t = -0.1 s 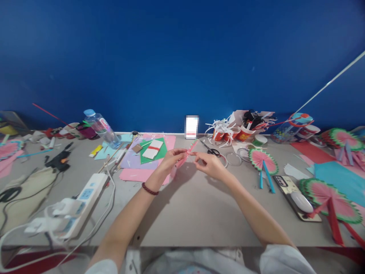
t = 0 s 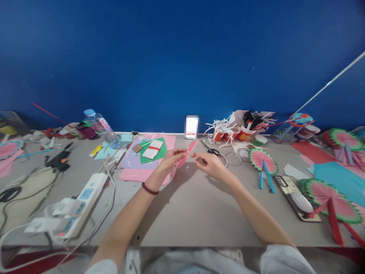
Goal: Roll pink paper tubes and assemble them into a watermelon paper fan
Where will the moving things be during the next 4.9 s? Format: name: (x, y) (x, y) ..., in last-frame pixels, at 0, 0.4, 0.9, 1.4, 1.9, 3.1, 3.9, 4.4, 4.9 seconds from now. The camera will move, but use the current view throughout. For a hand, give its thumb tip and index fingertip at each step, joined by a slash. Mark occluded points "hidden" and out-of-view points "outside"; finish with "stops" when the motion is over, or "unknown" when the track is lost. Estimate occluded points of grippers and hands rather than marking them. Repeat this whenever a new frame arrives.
pink pleated watermelon paper fan piece: (187, 153) (187, 153) (194, 166) (203, 182) (196, 173) (184, 151) (184, 150) (188, 153) (192, 157)
right hand: (197, 163)/(195, 164) (197, 159)/(197, 161) (198, 157)/(198, 159) (199, 167)/(200, 168) (194, 166)/(196, 168) (197, 159)/(198, 160) (200, 154)/(200, 157) (197, 156)/(198, 158) (197, 166)/(197, 168)

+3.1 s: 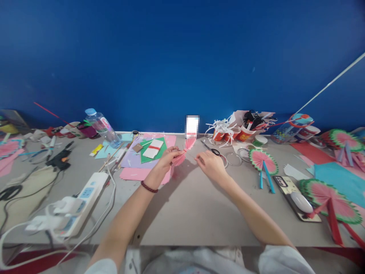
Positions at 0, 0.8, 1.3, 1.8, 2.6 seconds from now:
pink pleated watermelon paper fan piece: (185, 151) (185, 150) (188, 153) (192, 157) (188, 152)
right hand: (198, 159)/(198, 160) (200, 154)/(201, 156) (198, 156)/(199, 158) (197, 166)/(197, 168) (202, 164)/(202, 166)

